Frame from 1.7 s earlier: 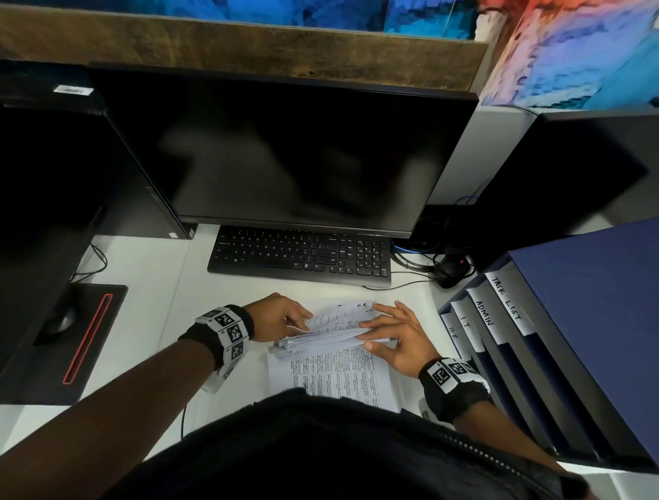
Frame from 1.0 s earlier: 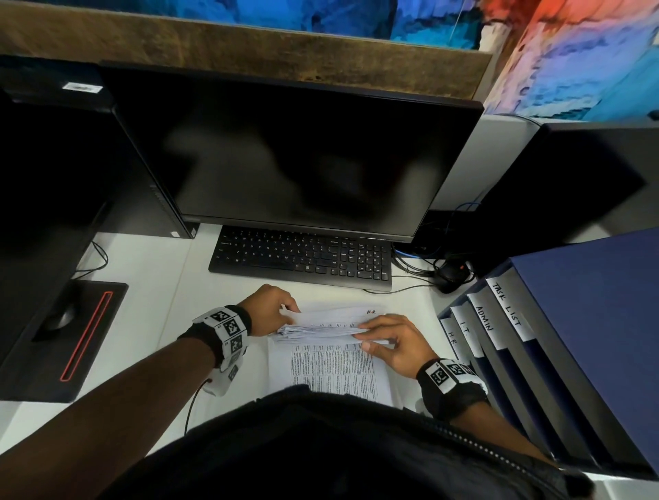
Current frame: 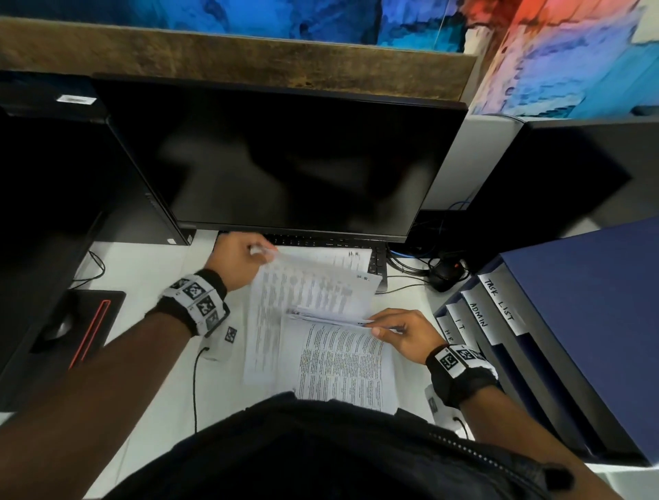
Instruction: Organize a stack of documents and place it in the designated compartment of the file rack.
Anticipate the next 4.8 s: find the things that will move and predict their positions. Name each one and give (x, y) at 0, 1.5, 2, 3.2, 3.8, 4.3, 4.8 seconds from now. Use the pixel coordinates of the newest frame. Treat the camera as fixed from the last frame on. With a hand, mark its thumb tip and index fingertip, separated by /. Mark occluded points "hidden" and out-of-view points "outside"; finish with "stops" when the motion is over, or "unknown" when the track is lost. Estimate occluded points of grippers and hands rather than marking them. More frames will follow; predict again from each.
printed sheets marked H.R.: (309, 292) (310, 339) (328, 347) (334, 365) (331, 360) (330, 362) (327, 367)
paper stack marked Task List: (338, 361) (389, 373) (389, 373) (329, 302) (321, 298) (319, 300) (321, 313)
left hand: (270, 255)/(276, 253) (288, 254)/(306, 244) (288, 278)/(307, 277) (276, 312)/(281, 303) (267, 314)/(278, 308) (273, 315)/(280, 313) (278, 319)/(292, 327)
right hand: (372, 329)/(366, 326) (386, 312)/(385, 303) (379, 274)/(379, 290) (367, 321)/(359, 320) (357, 314)/(351, 316) (355, 318)/(351, 319) (355, 333)/(345, 327)

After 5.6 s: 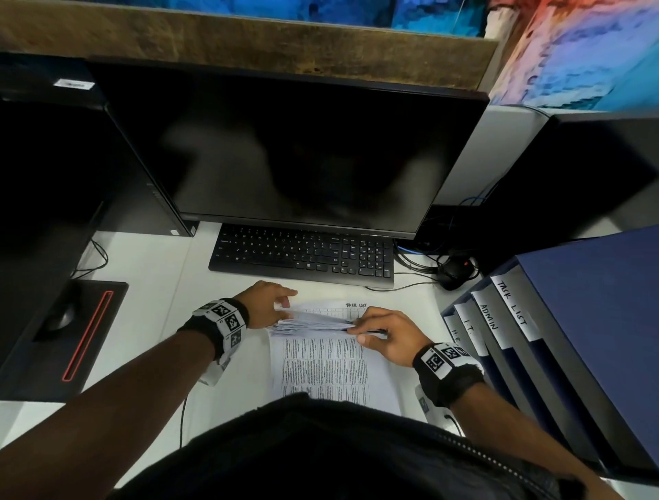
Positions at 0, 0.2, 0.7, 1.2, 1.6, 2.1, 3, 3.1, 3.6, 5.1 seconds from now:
left hand: (290, 313)/(296, 293) (285, 322)/(299, 322) (295, 296)/(292, 294) (278, 310)/(283, 306) (266, 314)/(293, 319) (272, 293)/(276, 289) (270, 313)/(289, 314) (269, 315)/(286, 317) (274, 319)/(286, 314) (284, 311)/(283, 304)

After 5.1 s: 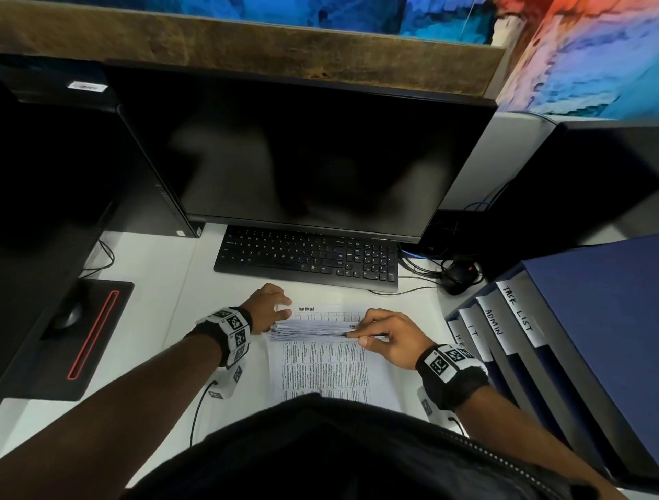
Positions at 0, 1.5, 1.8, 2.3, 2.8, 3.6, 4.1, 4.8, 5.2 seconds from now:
left hand: (289, 313)/(287, 306) (289, 309)/(282, 297) (291, 315)/(290, 307) (284, 323)/(296, 326) (310, 313)/(312, 316) (294, 307)/(293, 297) (296, 321)/(299, 314) (296, 326)/(302, 330) (293, 325)/(301, 329)

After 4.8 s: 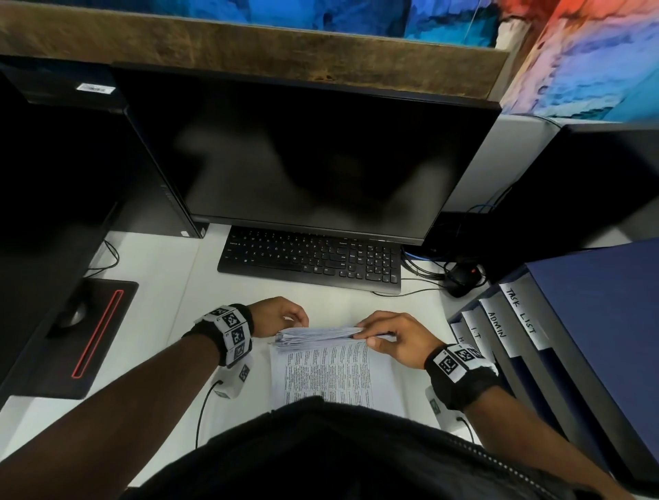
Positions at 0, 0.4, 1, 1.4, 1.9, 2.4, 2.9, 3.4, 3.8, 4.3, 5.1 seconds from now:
printed sheets marked H.R.: (334, 373) (333, 374) (331, 366) (334, 358) (337, 361) (340, 364) (351, 302) (354, 316) (348, 317) (353, 321) (387, 318)
paper stack marked Task List: (323, 335) (323, 333) (327, 322) (347, 424) stops
left hand: (298, 326)/(305, 331) (296, 326)/(304, 330) (302, 308)/(309, 319) (285, 286)/(305, 301) (310, 321)/(305, 300) (302, 318)/(303, 314) (322, 278)/(310, 269) (324, 301)/(319, 298) (304, 292)/(307, 284) (303, 273)/(303, 253) (366, 276)/(361, 253)
right hand: (365, 340)/(355, 335) (365, 340)/(354, 334) (360, 332)/(352, 327) (361, 318)/(358, 321) (374, 299)/(372, 306) (384, 323)/(386, 301) (403, 277)/(402, 257) (396, 311)/(406, 297) (403, 311)/(406, 303) (410, 287)/(442, 250) (432, 272)/(427, 270)

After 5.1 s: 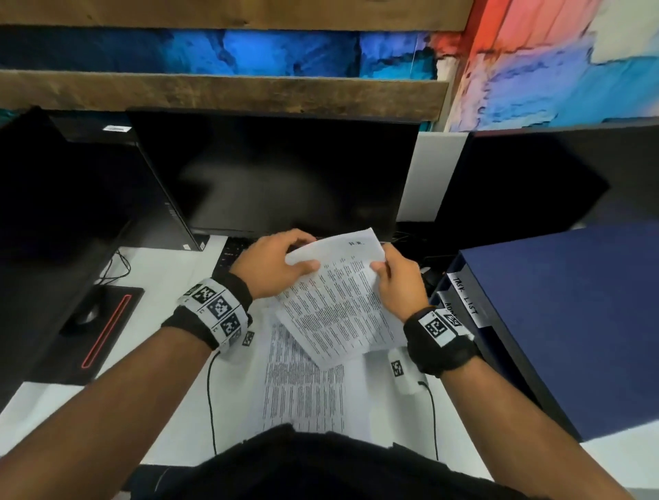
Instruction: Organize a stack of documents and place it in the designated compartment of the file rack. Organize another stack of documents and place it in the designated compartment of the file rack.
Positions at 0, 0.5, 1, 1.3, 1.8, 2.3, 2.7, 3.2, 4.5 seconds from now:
printed sheets marked H.R.: (338, 299) (329, 293) (348, 322) (351, 363) (385, 363) (391, 358) (404, 374) (430, 375) hidden
left hand: (315, 260)/(313, 243) (289, 249)/(294, 255) (301, 289)/(307, 290) (307, 331)/(314, 329) (342, 330)/(346, 323) (348, 328)/(349, 322) (367, 365)/(367, 365) (396, 366)/(393, 367) (428, 374)/(438, 352)
right hand: (378, 260)/(375, 259) (400, 320)/(406, 324) (399, 361)/(396, 350) (407, 390)/(412, 385) (454, 409)/(447, 410) (449, 411)/(447, 413) (460, 420)/(457, 418) (441, 428)/(445, 422) (452, 419)/(460, 404)

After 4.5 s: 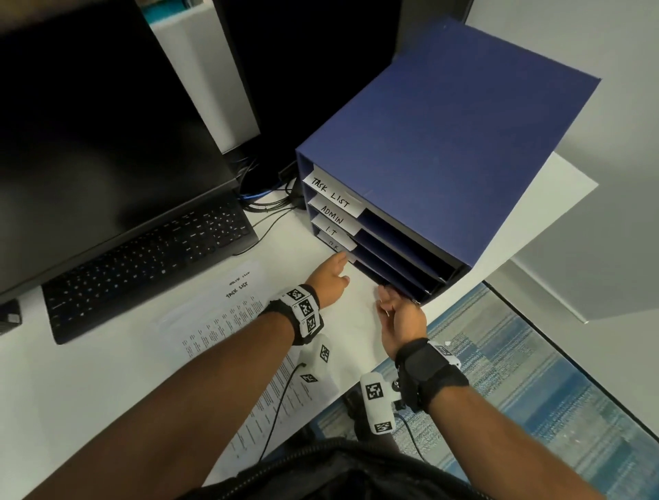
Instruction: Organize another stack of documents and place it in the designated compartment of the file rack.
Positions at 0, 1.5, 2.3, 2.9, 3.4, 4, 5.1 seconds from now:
paper stack marked Task List: (247, 361) (218, 363) (209, 355) (210, 350) (207, 351) stops
left hand: (345, 281)/(344, 255) (183, 346)/(167, 321) (173, 323)/(168, 306) (178, 327)/(172, 306) (177, 330)/(172, 306) (163, 322)/(165, 324) (148, 334)/(162, 329)
right hand: (381, 304)/(382, 287) (254, 289)/(242, 274) (241, 302)/(224, 307) (246, 297)/(234, 287) (244, 280)/(247, 281) (250, 294)/(255, 289) (256, 280)/(246, 286)

